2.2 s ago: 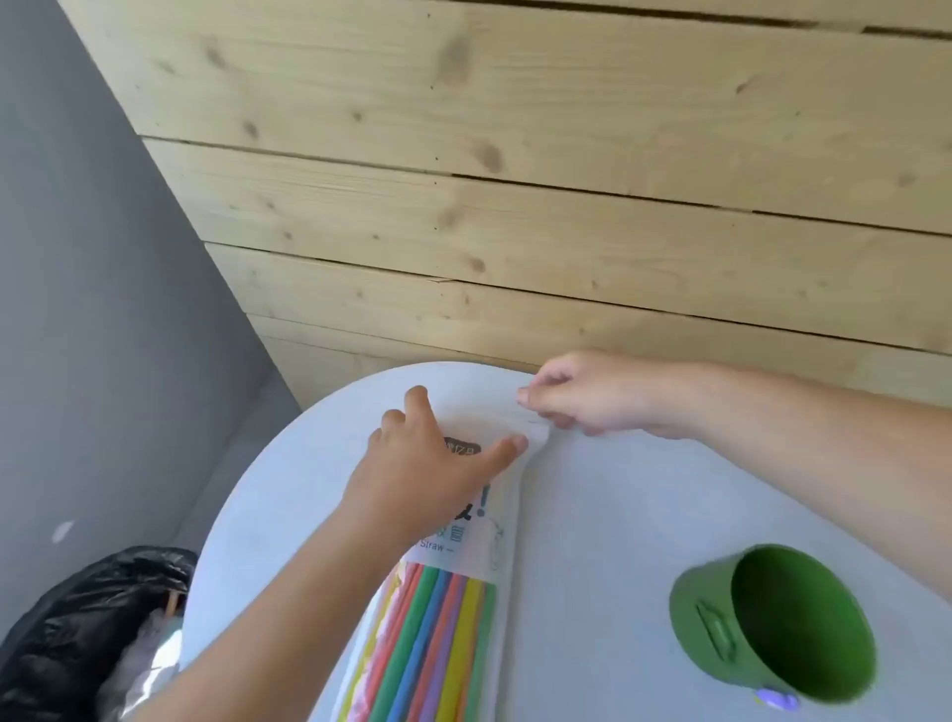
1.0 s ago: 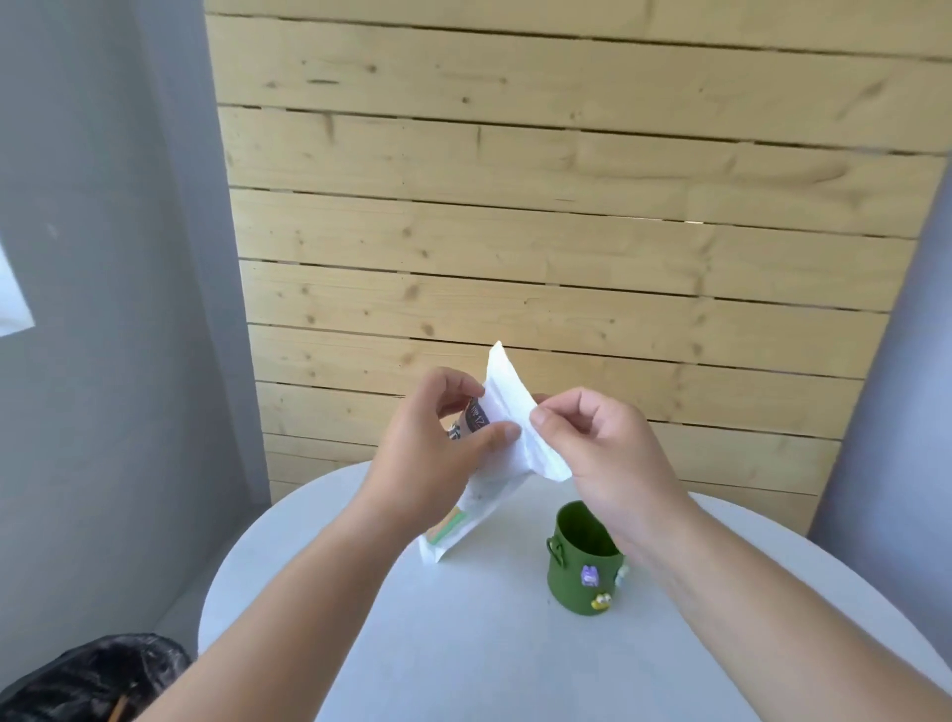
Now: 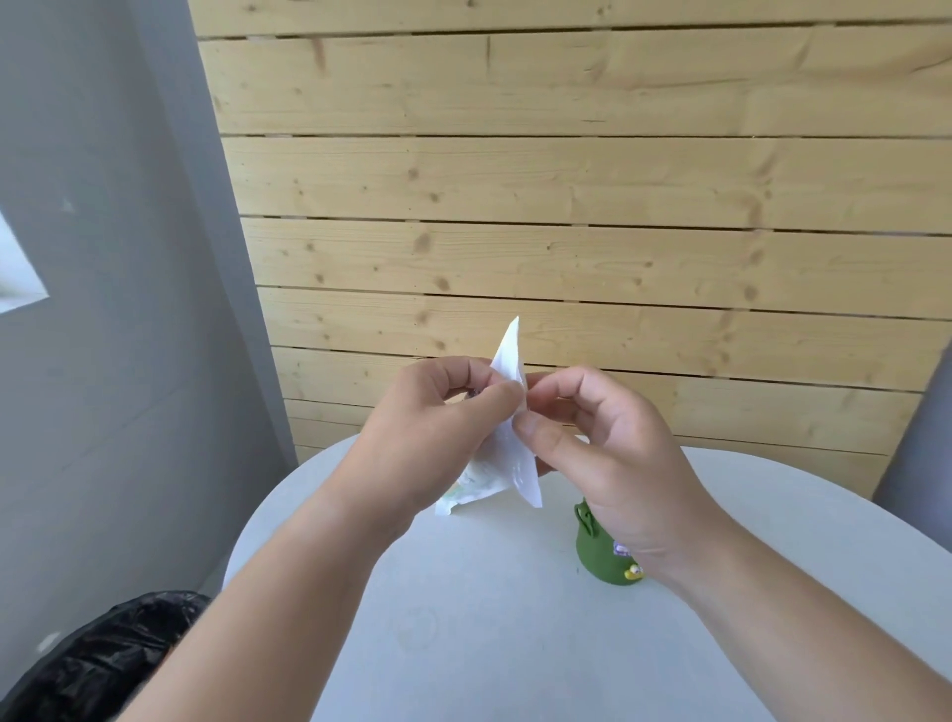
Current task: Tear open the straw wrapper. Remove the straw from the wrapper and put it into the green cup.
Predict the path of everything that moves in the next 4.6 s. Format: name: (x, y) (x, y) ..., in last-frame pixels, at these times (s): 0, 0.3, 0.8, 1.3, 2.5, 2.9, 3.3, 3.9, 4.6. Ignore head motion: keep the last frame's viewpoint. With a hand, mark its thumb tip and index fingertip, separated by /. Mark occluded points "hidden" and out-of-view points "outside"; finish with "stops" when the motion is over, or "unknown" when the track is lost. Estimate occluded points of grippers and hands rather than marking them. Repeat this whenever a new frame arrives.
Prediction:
white plastic straw bag: (494, 462) (500, 464) (527, 456) (531, 462) (532, 421) (491, 411) (447, 391) (441, 318) (429, 356)
left hand: (518, 392)/(513, 420) (521, 405)/(523, 428) (530, 402)/(536, 434) (528, 403)/(531, 430) (552, 418)/(545, 528) (469, 366)/(574, 385) (415, 330)/(473, 338) (514, 307)/(518, 315) (483, 331)/(484, 338)
right hand: (522, 418)/(520, 410) (528, 410)/(530, 426) (544, 401)/(534, 424) (546, 412)/(539, 430) (639, 370)/(605, 380) (617, 379)/(583, 387) (591, 422)/(569, 419) (617, 421)/(568, 421) (614, 406)/(614, 440)

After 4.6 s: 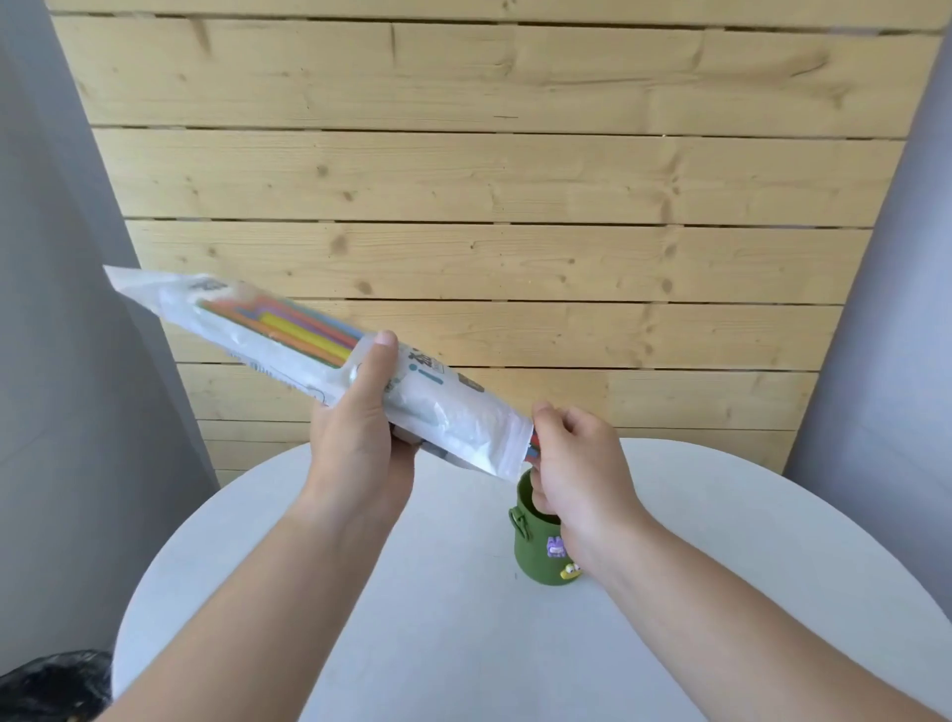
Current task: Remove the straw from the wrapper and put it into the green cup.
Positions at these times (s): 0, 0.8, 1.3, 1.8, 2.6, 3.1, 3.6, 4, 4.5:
white plastic straw bag: (339, 366) (298, 406) (261, 419) (304, 416) (324, 422) (314, 413) (305, 407) (302, 414) (318, 427)
bunch of blue, green and red straws: (533, 448) (521, 425) (635, 427) (662, 438) (614, 445) (639, 419) stops
left hand: (397, 336)/(401, 343) (347, 363)/(355, 372) (315, 370)/(317, 377) (351, 375)/(361, 382) (369, 380)/(384, 385) (365, 365)/(381, 370) (357, 358)/(374, 364) (353, 365)/(364, 369) (366, 386)/(383, 389)
right hand: (540, 406)/(539, 442) (550, 401)/(561, 422) (723, 387)/(745, 407) (725, 368)/(750, 399) (638, 338)/(662, 347) (517, 401)/(509, 448) (545, 407)/(542, 452) (533, 415)/(535, 458) (549, 402)/(551, 449)

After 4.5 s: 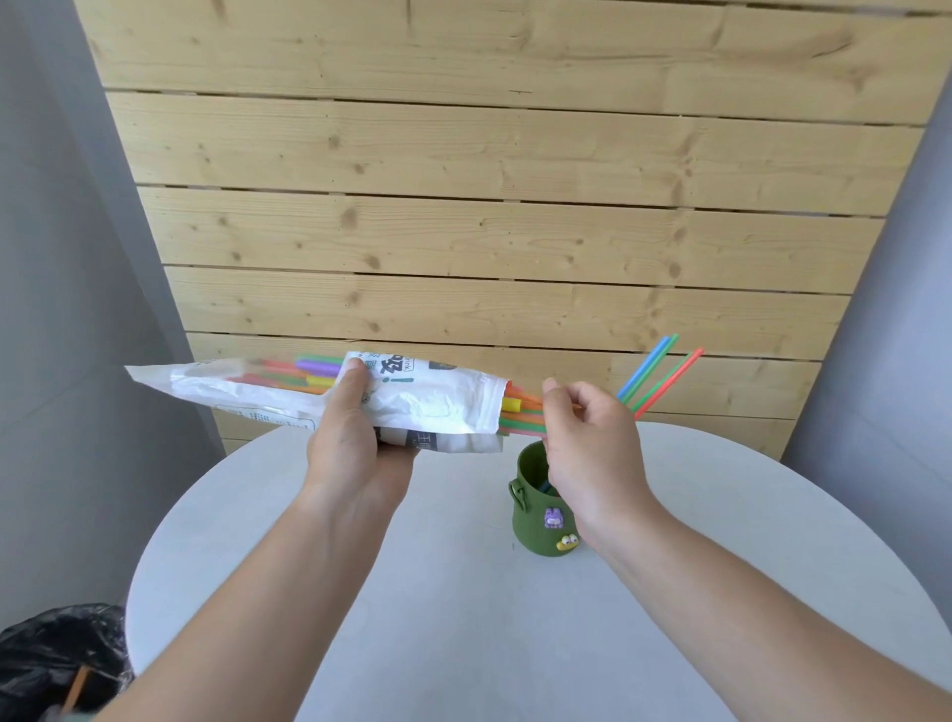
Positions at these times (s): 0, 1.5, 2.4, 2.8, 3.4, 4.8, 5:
white plastic straw bag: (324, 395) (308, 392) (314, 400) (298, 404) (281, 400) (295, 402) (289, 406)
bunch of orange, pink and green straws: (524, 415) (525, 395) (522, 389) (537, 374) (538, 363) (616, 418) (604, 412)
left hand: (372, 356)/(388, 361) (357, 353)/(364, 359) (365, 365)/(377, 362) (354, 373)/(362, 371) (336, 368)/(339, 369) (348, 373)/(356, 370) (343, 375)/(351, 373)
right hand: (551, 377)/(551, 423) (578, 352)/(576, 384) (572, 348)/(571, 376) (615, 323)/(613, 357) (647, 310)/(659, 339) (638, 341)/(665, 364) (611, 327)/(646, 337)

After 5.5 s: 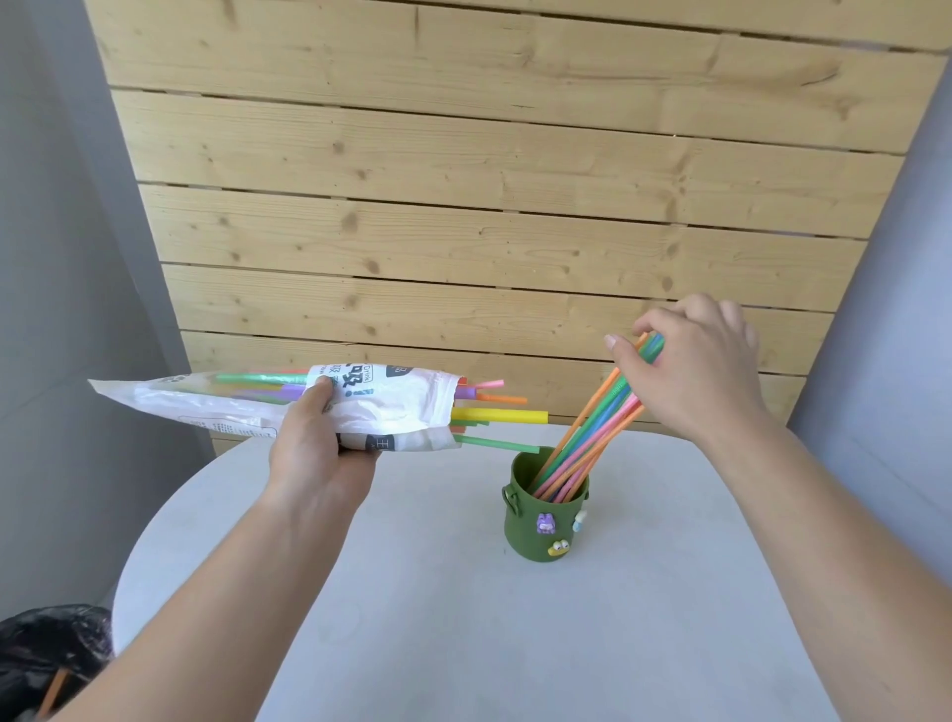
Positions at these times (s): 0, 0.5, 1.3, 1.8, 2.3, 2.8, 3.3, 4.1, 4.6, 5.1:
white plastic straw bag: (290, 406) (294, 374) (295, 378) (299, 380) (262, 385) (272, 393) (263, 392) (284, 399) (257, 394) (258, 393)
bunch of orange, pink and green straws: (598, 417) (637, 378) (637, 378) (637, 378) (637, 378) (637, 378) (637, 378) (637, 378) hidden hidden
bunch of yellow, purple, pink and green straws: hidden (501, 410) (521, 410) (518, 409) (525, 381) (610, 372) (666, 382) (636, 430) (577, 432) (580, 442)
bunch of red, green, pink, purple and yellow straws: hidden hidden hidden hidden hidden hidden (455, 385) (477, 407) (450, 383) (452, 383)
left hand: (343, 374)/(352, 372) (352, 345)/(362, 345) (356, 349)/(358, 352) (359, 353)/(359, 354) (323, 356)/(324, 359) (331, 364)/(333, 365) (325, 364)/(325, 363) (344, 371)/(346, 371) (316, 363)/(319, 367) (319, 364)/(323, 365)
right hand: (613, 336)/(636, 335) (527, 363)/(515, 394) (558, 363)/(558, 405) (549, 366)/(547, 393) (585, 347)/(589, 364) (682, 320)/(682, 342) (740, 327)/(745, 349) (643, 355)/(664, 367) (574, 360)/(607, 346) (602, 352)/(614, 357)

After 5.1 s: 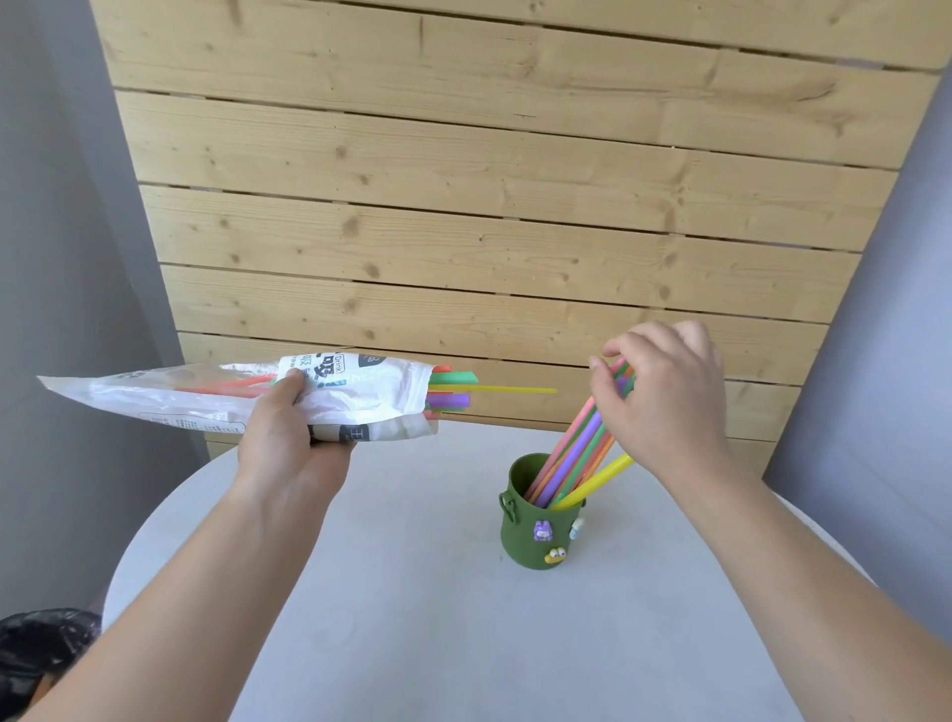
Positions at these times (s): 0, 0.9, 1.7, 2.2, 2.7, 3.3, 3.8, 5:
white plastic straw bag: (256, 396) (193, 375) (219, 357) (278, 358) (274, 381) (269, 390) (259, 397) (289, 395)
bunch of red, green, pink, purple and yellow straws: (451, 389) (408, 349) (447, 413) (490, 443) (480, 428) (482, 404) (511, 375) (655, 368)
left hand: (319, 368)/(322, 369) (254, 335)/(275, 333) (293, 335)/(296, 337) (341, 342)/(339, 344) (332, 361)/(331, 365) (330, 369)/(336, 368) (319, 373)/(322, 371) (344, 372)/(349, 369)
right hand: (601, 360)/(613, 366) (538, 306)/(545, 298) (496, 367)/(468, 402) (479, 399)/(476, 425) (493, 402)/(479, 426) (527, 361)/(523, 397) (598, 319)/(598, 356) (686, 282)/(709, 313)

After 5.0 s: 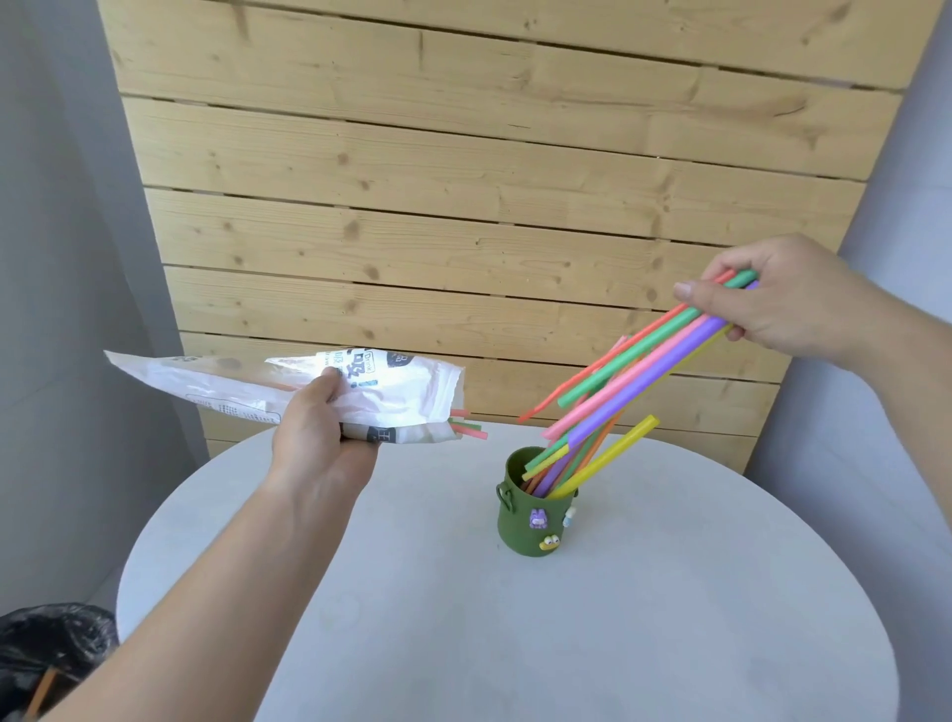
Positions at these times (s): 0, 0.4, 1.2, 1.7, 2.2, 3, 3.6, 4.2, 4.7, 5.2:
white plastic straw bag: (297, 392) (301, 393) (301, 392) (301, 388) (301, 390) (306, 392) (314, 394) stops
bunch of red, green, pink, purple and yellow straws: (643, 365) (643, 376) (597, 351) (583, 343) (566, 325) (582, 362) (649, 395) (667, 392) (597, 387) (567, 369)
left hand: (350, 369)/(354, 367) (351, 370)/(360, 366) (350, 369)/(358, 365) (350, 365)/(359, 363) (351, 365)/(360, 361) (354, 367)/(367, 362) (362, 373)/(370, 368) stops
right hand: (670, 286)/(691, 314) (674, 289)/(695, 316) (598, 276)/(636, 292) (578, 269)/(618, 280) (551, 249)/(593, 257) (583, 283)/(621, 302) (657, 319)/(682, 341) (678, 316)/(683, 330) (585, 321)/(616, 330) (554, 304)/(590, 310)

